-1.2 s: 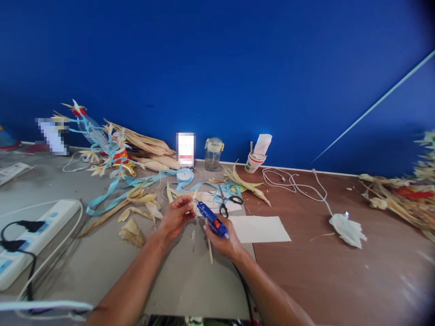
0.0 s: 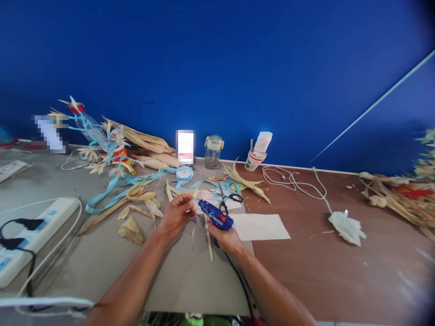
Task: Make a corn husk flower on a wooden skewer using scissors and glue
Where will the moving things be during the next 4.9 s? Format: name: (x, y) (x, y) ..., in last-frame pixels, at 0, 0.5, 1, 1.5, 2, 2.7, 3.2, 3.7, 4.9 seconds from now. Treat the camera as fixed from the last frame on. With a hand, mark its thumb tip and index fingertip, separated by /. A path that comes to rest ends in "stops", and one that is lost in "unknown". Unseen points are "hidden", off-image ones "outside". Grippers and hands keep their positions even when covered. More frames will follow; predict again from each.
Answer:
blue hot glue gun: (215, 215) (216, 214) (216, 214) (220, 209) (219, 207) (221, 203) (219, 203) (221, 204) (214, 215)
small corn husk petal: (195, 194) (195, 194) (195, 195) (193, 193) (224, 241) (224, 239) (219, 234) (205, 217) (193, 191)
left hand: (195, 203)/(192, 199) (196, 203)/(192, 200) (195, 203)/(192, 200) (192, 204)/(190, 200) (215, 244)/(215, 246) (215, 242)/(216, 243) (212, 238)/(210, 237) (199, 222)/(198, 219) (192, 199)/(190, 196)
right hand: (206, 225)/(212, 229) (206, 225)/(210, 227) (207, 225)/(213, 229) (209, 217)/(210, 212) (216, 214)/(217, 209) (224, 214)/(221, 208) (224, 216)/(220, 207) (220, 211)/(222, 206) (205, 222)/(208, 225)

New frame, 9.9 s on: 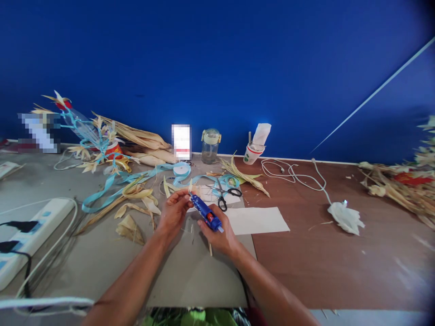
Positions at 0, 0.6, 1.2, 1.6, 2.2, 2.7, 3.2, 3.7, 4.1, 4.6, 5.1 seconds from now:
blue hot glue gun: (207, 213) (210, 213) (209, 213) (208, 212) (209, 213) (220, 206) (236, 203) (248, 214) (243, 218) (246, 221) (246, 221)
left hand: (192, 196)/(190, 191) (193, 197)/(191, 193) (193, 196)/(191, 193) (193, 197)/(191, 193) (192, 197)/(191, 192) (190, 196)/(187, 192) (185, 194)/(182, 189) (184, 195)/(181, 190) (184, 195)/(181, 192) (187, 196)/(186, 193) (189, 196)/(187, 195)
right hand: (202, 221)/(206, 218) (202, 219)/(210, 223) (202, 220)/(208, 222) (202, 219)/(207, 223) (201, 220)/(206, 224) (209, 214)/(213, 210) (234, 210)/(235, 206) (251, 224)/(252, 218) (248, 226)/(249, 215) (193, 194)/(191, 193) (195, 190)/(198, 193)

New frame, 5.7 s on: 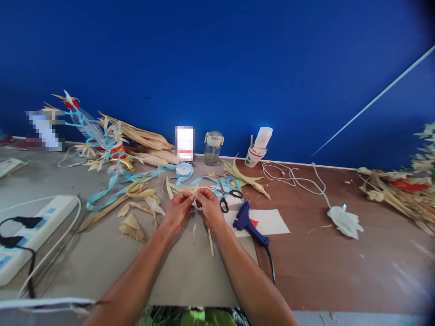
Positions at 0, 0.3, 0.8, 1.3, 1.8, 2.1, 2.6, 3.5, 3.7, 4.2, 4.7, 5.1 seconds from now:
small corn husk petal: (195, 192) (197, 194) (196, 193) (196, 194) (195, 194) (197, 194) (193, 192) (190, 195) (190, 196) (204, 196) stops
thin corn husk scrap: (194, 229) (194, 229) (194, 229) (194, 229) (194, 229) (194, 229) (194, 229) (194, 229) (188, 250) (186, 253) stops
left hand: (197, 197)/(194, 199) (198, 199)/(194, 203) (197, 196)/(195, 199) (198, 197)/(194, 201) (197, 197)/(193, 200) (199, 198)/(195, 203) (187, 191)/(186, 195) (183, 197)/(189, 194) (183, 197)/(189, 195) (192, 210)/(199, 211) (195, 215)/(199, 216) (195, 225)/(199, 228)
right hand: (196, 193)/(197, 196) (198, 193)/(200, 195) (198, 192)/(197, 197) (197, 192)/(197, 197) (207, 188)/(207, 192) (200, 191)/(200, 199) (202, 192)/(203, 198) (197, 213)/(195, 216) (196, 234)/(196, 238) (206, 191)/(207, 196) stops

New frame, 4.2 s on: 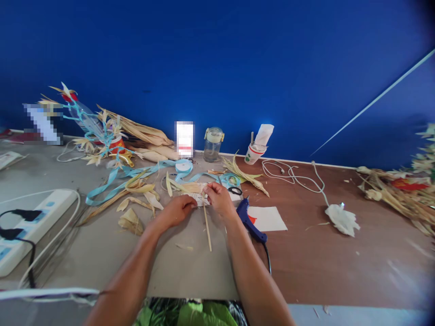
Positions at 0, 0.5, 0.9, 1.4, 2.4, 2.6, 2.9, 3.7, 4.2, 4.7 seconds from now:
left hand: (191, 206)/(197, 207) (194, 210)/(198, 211) (193, 220)/(197, 223) (191, 215)/(197, 216) (194, 194)/(192, 192) (198, 195)/(196, 197) stops
right hand: (205, 187)/(206, 192) (207, 187)/(207, 191) (205, 189)/(205, 193) (204, 189)/(205, 194) (198, 192)/(201, 195) (197, 192)/(201, 195) (198, 192)/(201, 195) (197, 192)/(198, 195) stops

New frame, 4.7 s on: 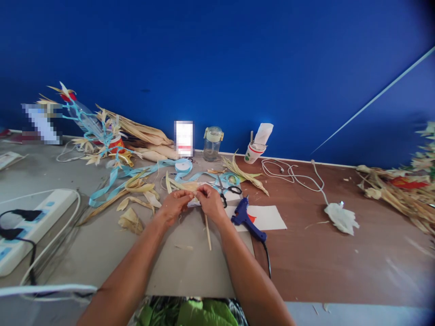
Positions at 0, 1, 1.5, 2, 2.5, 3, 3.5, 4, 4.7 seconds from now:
small corn husk petal: (194, 193) (194, 195) (194, 192) (191, 190) (185, 205) (185, 213) stops
left hand: (195, 196)/(193, 199) (196, 198)/(192, 200) (192, 196)/(189, 197) (189, 189)/(185, 191) (173, 184)/(174, 184) (174, 184)/(175, 183) (178, 185)/(180, 184) (181, 185)/(183, 185) (173, 185)/(174, 178)
right hand: (197, 193)/(197, 195) (196, 194)/(196, 196) (201, 188)/(201, 190) (197, 193)/(198, 192) (191, 206)/(185, 205) (193, 203)/(188, 204) (197, 205)/(196, 203) (195, 203)/(195, 202) (187, 207)/(184, 208)

